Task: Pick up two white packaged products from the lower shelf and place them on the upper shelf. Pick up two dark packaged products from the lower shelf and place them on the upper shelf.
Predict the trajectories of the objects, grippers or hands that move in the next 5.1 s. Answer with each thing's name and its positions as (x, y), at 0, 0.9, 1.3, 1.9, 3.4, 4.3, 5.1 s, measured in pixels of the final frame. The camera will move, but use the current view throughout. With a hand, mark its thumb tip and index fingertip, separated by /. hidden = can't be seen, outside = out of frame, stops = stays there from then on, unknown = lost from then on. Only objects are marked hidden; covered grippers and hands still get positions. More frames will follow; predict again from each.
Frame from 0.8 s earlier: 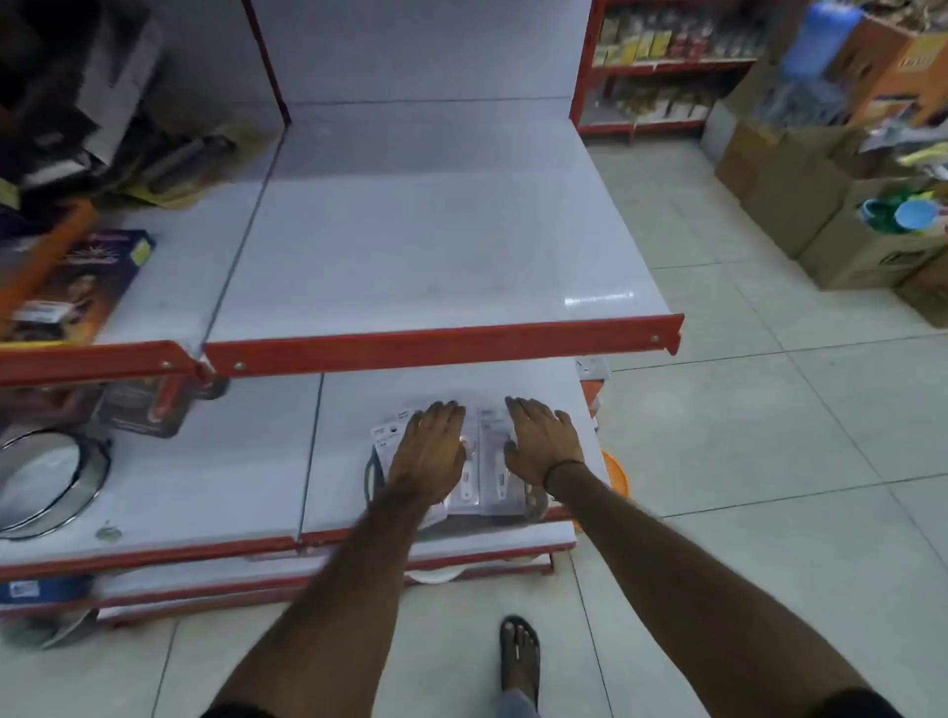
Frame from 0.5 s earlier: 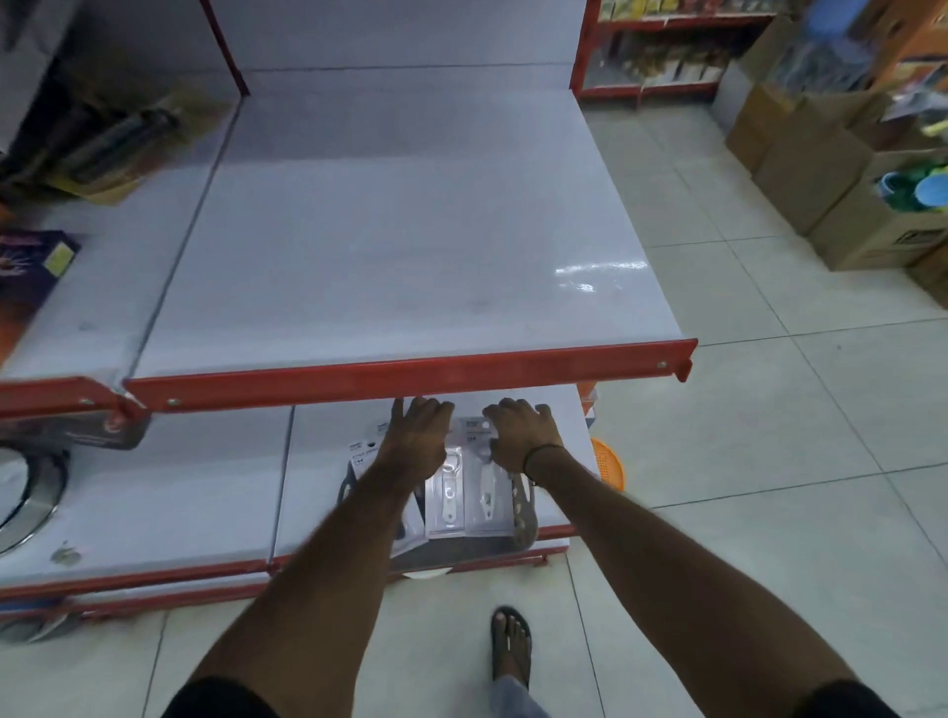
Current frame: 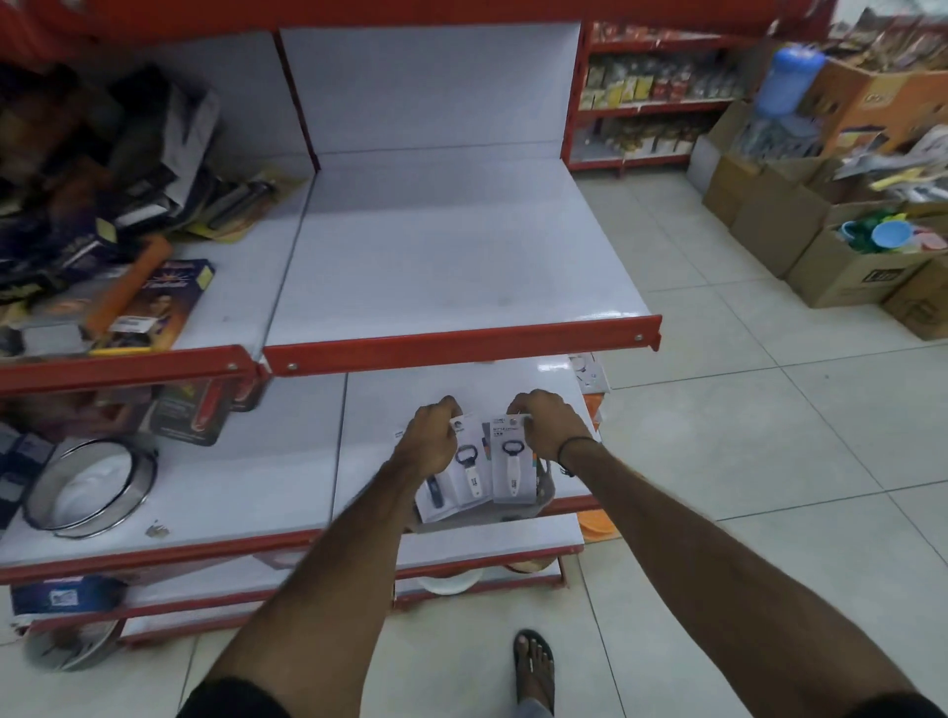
white opener in card pack: (470, 463) (459, 246) (485, 291) stops
white opener in card pack: (512, 459) (545, 247) (539, 283) (532, 307) (537, 291) stops
dark opener in card pack: (432, 490) (432, 490) (432, 490) (432, 490) (416, 459) (294, 291) (364, 262)
dark opener in card pack: hidden (452, 459) (452, 459) (452, 459) (455, 457) (440, 278) (430, 296)
left hand: (447, 427)/(457, 420) (422, 190)/(446, 179) (467, 248)/(482, 242) (435, 298)/(449, 281) (394, 426)/(401, 425) (298, 208)/(320, 210) (385, 314)/(380, 274)
right hand: (520, 426)/(513, 417) (573, 172)/(538, 172) (549, 233)/(526, 234) (524, 313)/(524, 310) (464, 424)/(451, 407) (458, 191)/(443, 183) (425, 294)/(427, 264)

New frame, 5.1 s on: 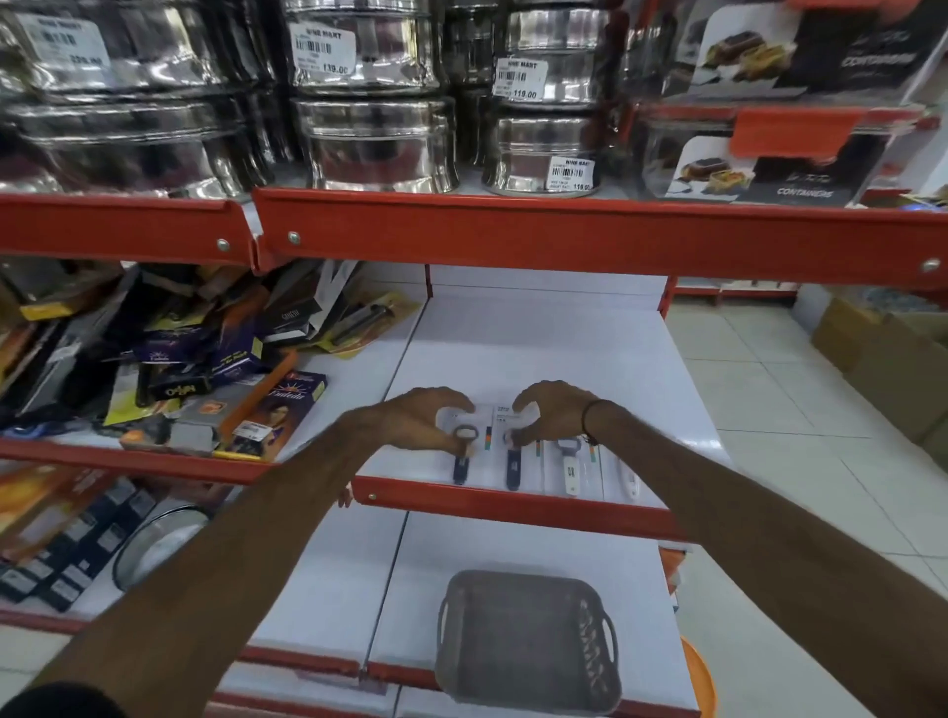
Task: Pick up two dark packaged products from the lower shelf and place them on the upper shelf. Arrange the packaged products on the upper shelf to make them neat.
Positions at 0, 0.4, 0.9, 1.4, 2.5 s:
dark opener in card pack: (464, 444) (442, 462) (429, 464) (437, 456) (437, 456)
dark opener in card pack: (514, 447) (514, 454) (509, 451) (511, 453) (510, 473)
left hand: (468, 463)/(470, 414) (444, 482)/(463, 427) (458, 472)/(466, 432) (505, 477)/(504, 427) (568, 492)/(558, 441)
right hand: (509, 445)/(515, 410) (511, 471)/(517, 420) (504, 468)/(511, 425) (574, 480)/(569, 426) (630, 492)/(620, 433)

